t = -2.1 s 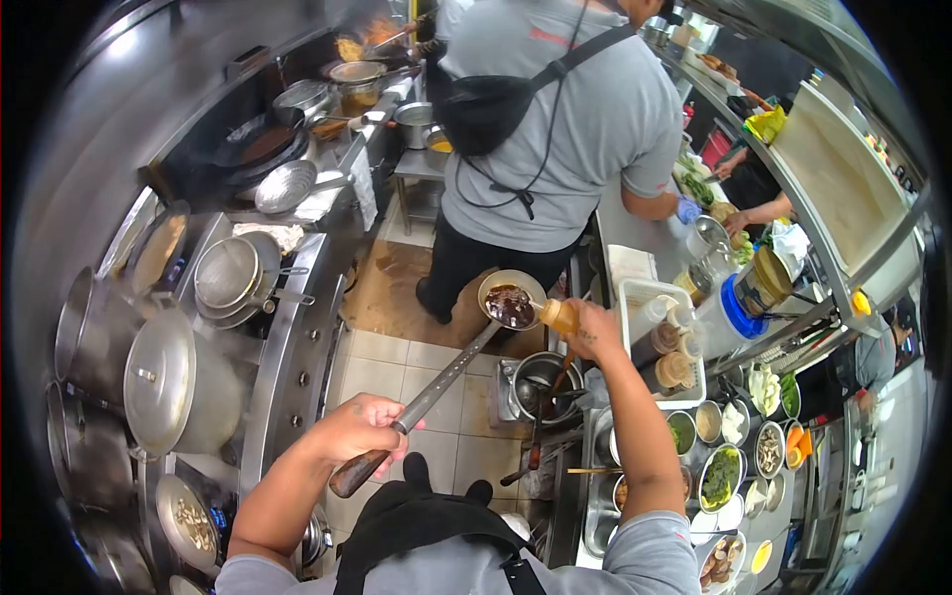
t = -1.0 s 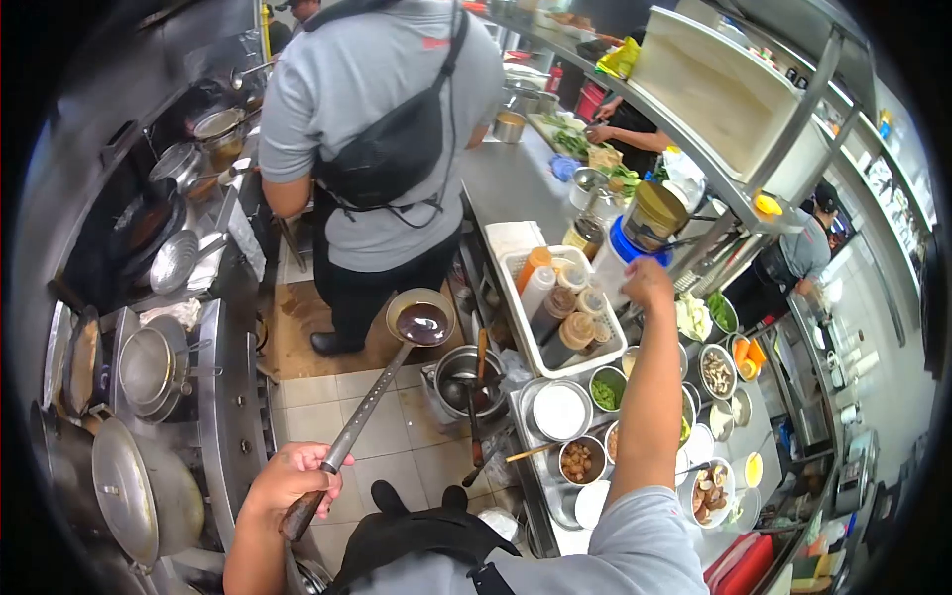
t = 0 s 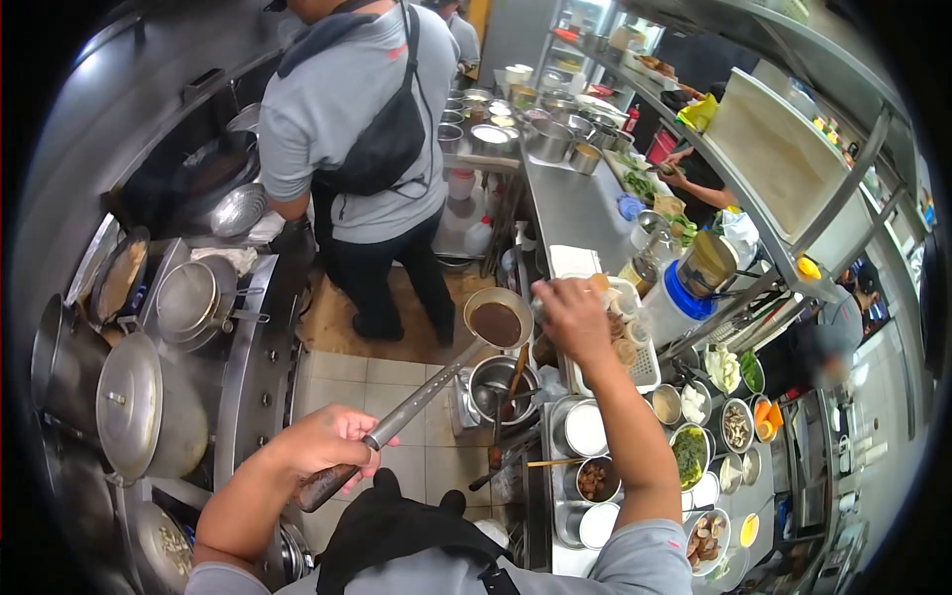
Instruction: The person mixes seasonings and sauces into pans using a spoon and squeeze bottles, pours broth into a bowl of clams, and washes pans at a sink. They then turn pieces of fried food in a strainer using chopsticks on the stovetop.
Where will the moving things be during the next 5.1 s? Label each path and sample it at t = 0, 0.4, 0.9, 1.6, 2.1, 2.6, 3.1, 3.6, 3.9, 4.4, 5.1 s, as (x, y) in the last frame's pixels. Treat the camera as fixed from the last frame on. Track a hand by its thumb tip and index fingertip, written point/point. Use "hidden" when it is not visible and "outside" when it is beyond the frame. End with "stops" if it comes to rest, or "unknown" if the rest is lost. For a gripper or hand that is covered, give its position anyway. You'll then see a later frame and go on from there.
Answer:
long steel ladle with wooden grip: (434, 387) (425, 412) (445, 424) (416, 434) (302, 522) outside outside outside outside outside (182, 558)
small seasoning shaker: (541, 305) (503, 312) (508, 325) hidden hidden hidden hidden hidden hidden hidden hidden
left hand: (369, 458)/(395, 443) (367, 483)/(390, 467) (388, 497)/(412, 479) (374, 504)/(393, 488) (315, 594)/(325, 564) outside outside outside outside outside outside
right hand: (553, 310)/(544, 284) (513, 320)/(501, 302) (513, 331)/(501, 314) (668, 347)/(682, 341) (675, 323)/(686, 311) (319, 465)/(316, 434) outside outside (175, 592)/(189, 594) (187, 594)/outside (212, 567)/(214, 564)

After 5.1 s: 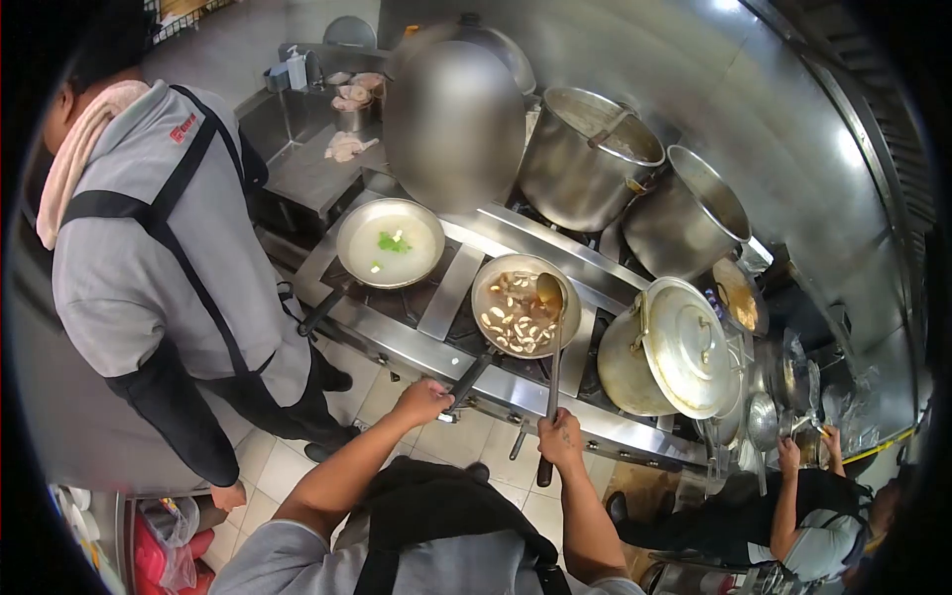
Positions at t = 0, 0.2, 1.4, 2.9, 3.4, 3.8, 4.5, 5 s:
long steel ladle with wooden grip: (555, 372) (542, 377) (551, 377) (521, 354) (523, 370) (506, 358) (523, 354) (618, 82)
left hand: (449, 392)/(439, 389) (453, 404)/(448, 407) (465, 396)/(459, 400) (290, 273)/(292, 275) (275, 301)/(278, 302) (273, 269)/(277, 270) (290, 273)/(295, 271) (300, 291)/(300, 292)
right hand: (544, 416)/(545, 419) (527, 409)/(525, 410) (565, 408)/(554, 408) (478, 376)/(480, 370) (485, 403)/(483, 404) (471, 376)/(468, 374) (455, 407)/(462, 412) (579, 107)/(591, 112)

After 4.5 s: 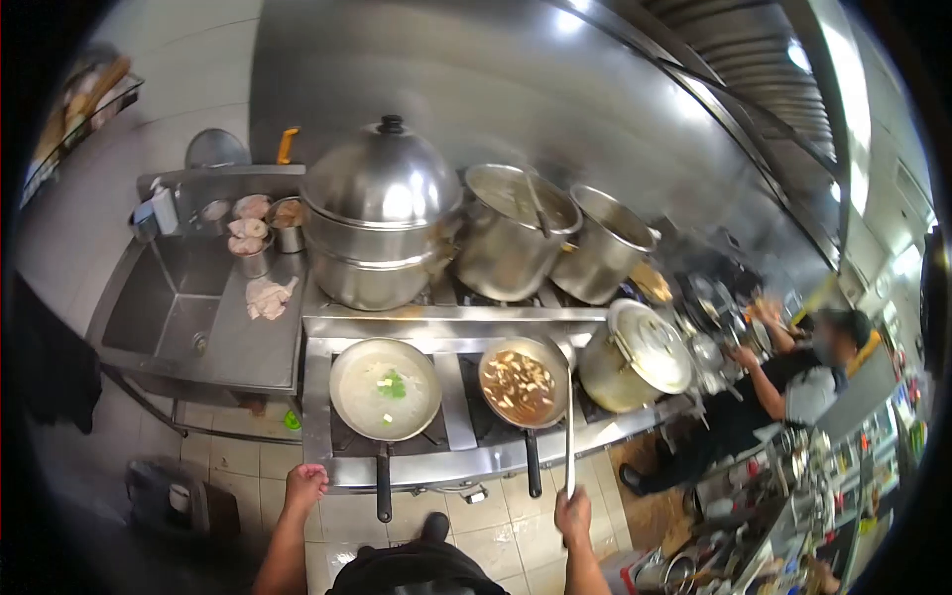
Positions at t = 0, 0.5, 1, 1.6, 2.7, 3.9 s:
long steel ladle with wooden grip: (570, 424) (564, 176) (530, 182) (533, 196) stops
stock ladle with dark wooden handle: (535, 202) (535, 202) (535, 202) (535, 202) (499, 198) (510, 204)
left hand: (321, 471)/(322, 466) (350, 484)/(348, 484) (377, 487)/(369, 490) (361, 496)/(357, 495) (275, 466)/(276, 465) (317, 523)/(318, 521)
right hand: (564, 488)/(569, 488) (566, 226)/(571, 224) (520, 200)/(520, 199) (564, 202)/(570, 198) (509, 224)/(526, 217) (547, 206)/(553, 208)

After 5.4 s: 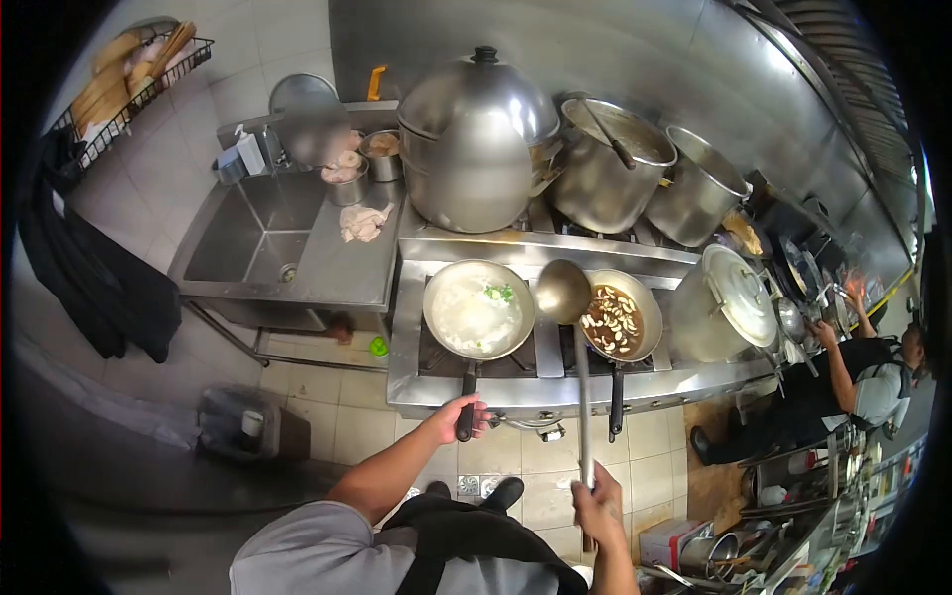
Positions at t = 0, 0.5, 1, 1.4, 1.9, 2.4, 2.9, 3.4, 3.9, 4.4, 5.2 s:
long steel ladle with wooden grip: (582, 394) (535, 360) (549, 360) (519, 362) (528, 367) (498, 378) (551, 385) (628, 511) outside hidden hidden
frying pan of pale broth with scallions: (478, 309) (478, 309) (478, 309) (478, 309) (475, 308) (476, 308) (497, 312) (606, 414) (667, 589) outside outside
left hand: (474, 390)/(484, 403) (395, 420)/(399, 427) (434, 407)/(435, 412) (458, 388)/(466, 395) (477, 388)/(478, 396) (478, 400)/(470, 398) (455, 415)/(450, 405) (501, 517)/(505, 506) outside outside outside
right hand: (577, 482)/(580, 461) (548, 405)/(554, 397) (569, 407)/(573, 397) (541, 404)/(534, 401) (527, 414)/(534, 409) (500, 422)/(497, 417) (547, 454)/(558, 442) (619, 579)/(615, 578) outside unknown

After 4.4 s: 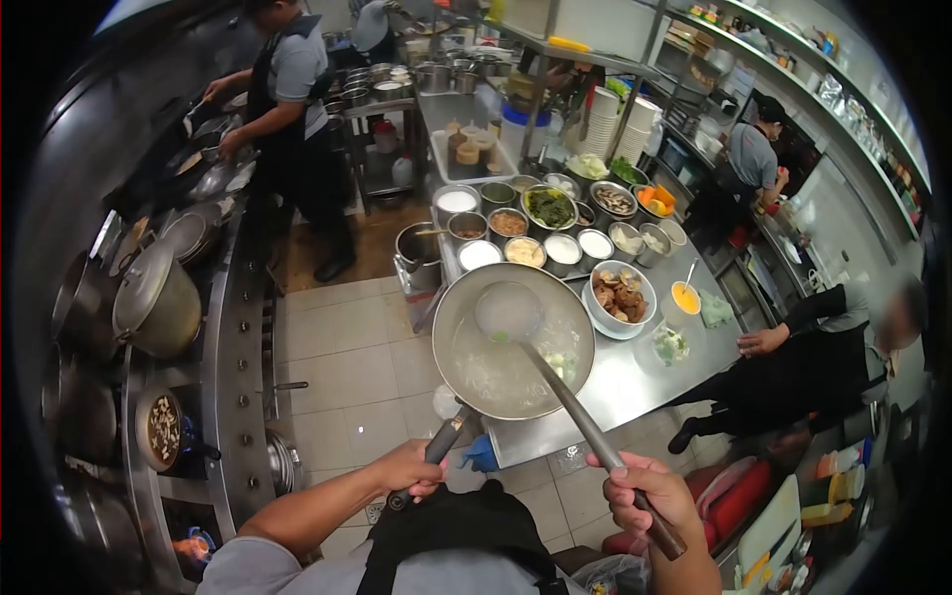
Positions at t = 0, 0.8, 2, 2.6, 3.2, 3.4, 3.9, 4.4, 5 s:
long steel ladle with wooden grip: (565, 397) (726, 339) (674, 359) (620, 407) (675, 396) (706, 370) (724, 335) (706, 341) (644, 367)
frying pan of pale broth with scallions: (513, 341) (555, 329) (526, 333) (537, 324) (562, 322) (566, 316) (557, 325) (535, 326) (548, 322)
left hand: (444, 477)/(438, 468) (564, 460)/(556, 454) (544, 473)/(535, 467) (518, 460)/(512, 449) (563, 457)/(555, 452) (575, 449)/(567, 446) (584, 454)/(576, 450) (568, 464)/(560, 457) (544, 459)/(539, 454)
right hand: (619, 471)/(593, 459) (759, 371)/(741, 370) (681, 425)/(688, 403) (654, 473)/(644, 462) (729, 439)/(703, 437) (759, 411)/(734, 409) (754, 365)/(739, 363) (719, 385)/(708, 379) (675, 439)/(673, 419)

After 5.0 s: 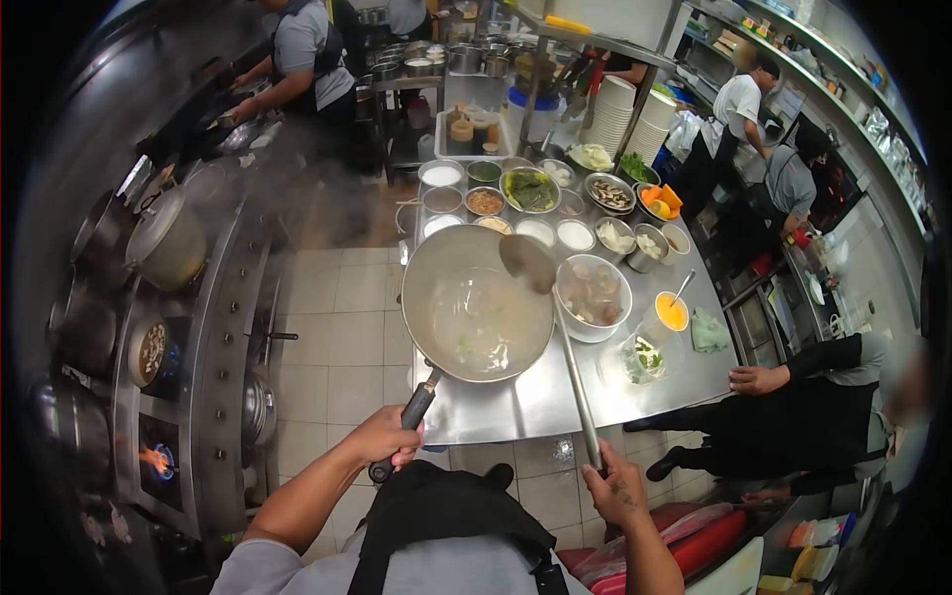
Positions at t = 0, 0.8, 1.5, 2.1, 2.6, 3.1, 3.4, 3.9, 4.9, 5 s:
long steel ladle with wooden grip: (573, 372) (583, 398) (671, 348) (648, 369) (565, 382) (549, 417) (578, 413) (674, 360) (635, 355) (634, 364)
frying pan of pale broth with scallions: (479, 302) (502, 299) (503, 298) (480, 292) (474, 293) (479, 299) (495, 302) (505, 299) (438, 306) (405, 314)
left hand: (420, 439)/(417, 433) (451, 436)/(447, 428) (468, 440)/(460, 434) (439, 437)/(432, 428) (418, 431)/(413, 422) (426, 435)/(422, 429) (446, 440)/(440, 435) (469, 445)/(463, 440) (432, 472)/(425, 461) (406, 480)/(398, 472)
right hand: (590, 465)/(596, 442) (645, 474)/(614, 459) (703, 401)/(686, 393) (638, 435)/(638, 421) (577, 466)/(578, 443) (597, 492)/(575, 475) (641, 484)/(610, 468) (714, 418)/(691, 406) (635, 447)/(649, 420) (623, 446)/(638, 420)

